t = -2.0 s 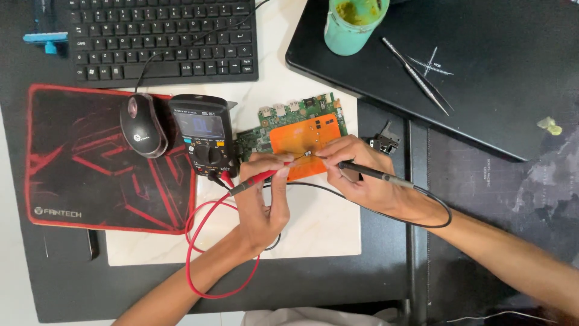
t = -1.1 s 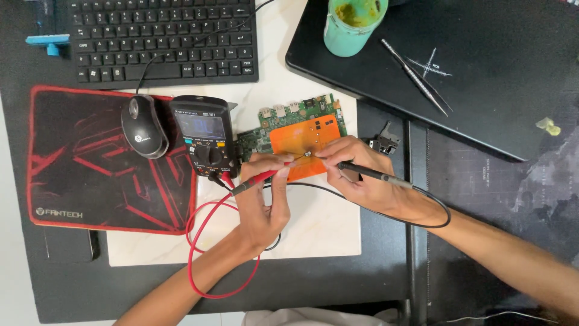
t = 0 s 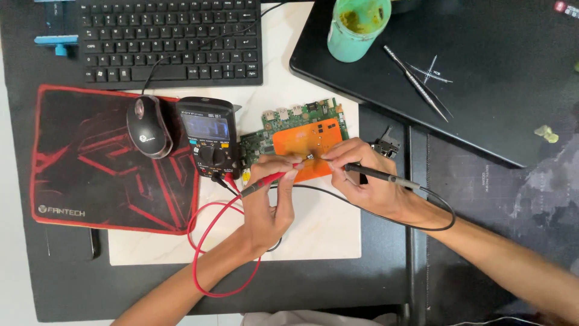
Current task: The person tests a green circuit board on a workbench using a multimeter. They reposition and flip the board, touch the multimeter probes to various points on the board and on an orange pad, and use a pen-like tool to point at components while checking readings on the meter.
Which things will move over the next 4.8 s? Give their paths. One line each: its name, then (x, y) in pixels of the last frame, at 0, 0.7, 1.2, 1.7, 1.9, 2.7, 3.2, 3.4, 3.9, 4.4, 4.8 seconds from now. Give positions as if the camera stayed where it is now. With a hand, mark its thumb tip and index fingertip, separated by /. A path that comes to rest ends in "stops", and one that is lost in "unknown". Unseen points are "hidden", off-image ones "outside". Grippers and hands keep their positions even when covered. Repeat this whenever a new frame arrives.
red multimeter probe: (269, 179) (271, 179) (270, 178) (270, 178) (271, 178) (269, 178) (268, 180) (266, 181) (296, 168) (299, 172) (299, 174)
black multimeter probe: (371, 172) (370, 174) (370, 174) (370, 172) (370, 173) (370, 172) (369, 174) (381, 172) (348, 170) (337, 190) (337, 190)
left hand: (293, 172)/(289, 168) (293, 171)/(290, 166) (293, 172)/(290, 166) (293, 172)/(290, 167) (293, 171)/(290, 166) (292, 172)/(288, 168) (290, 173)/(286, 167) (289, 174)/(284, 169) (292, 177)/(304, 149) (298, 167)/(303, 151) (296, 174)/(299, 155)
right hand: (331, 170)/(338, 161) (330, 171)/(337, 162) (330, 171)/(337, 162) (331, 170)/(338, 163) (331, 169)/(339, 162) (331, 170)/(339, 162) (330, 168)/(338, 161) (336, 165)/(345, 157) (367, 168)/(349, 154) (323, 162)/(316, 149) (320, 164)/(313, 152)

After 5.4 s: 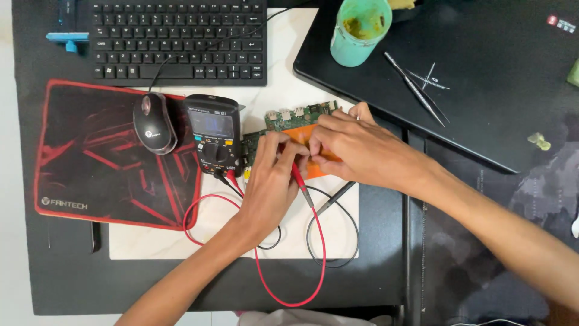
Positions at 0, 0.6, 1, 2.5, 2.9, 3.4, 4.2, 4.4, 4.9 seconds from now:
red multimeter probe: (297, 175) (293, 178) (276, 184) (262, 170) stops
black multimeter probe: (343, 190) (343, 190) (340, 188) (373, 156) (368, 158) (365, 163) stops
left hand: (294, 175)/(304, 155) (294, 170)/(302, 153) (289, 168)/(300, 151) (283, 168)/(288, 160) stops
right hand: (316, 170)/(325, 157) (333, 149)/(329, 140) (371, 190)/(349, 171) (336, 161)/(344, 152) (331, 162)/(341, 154) (329, 165)/(338, 156) stops

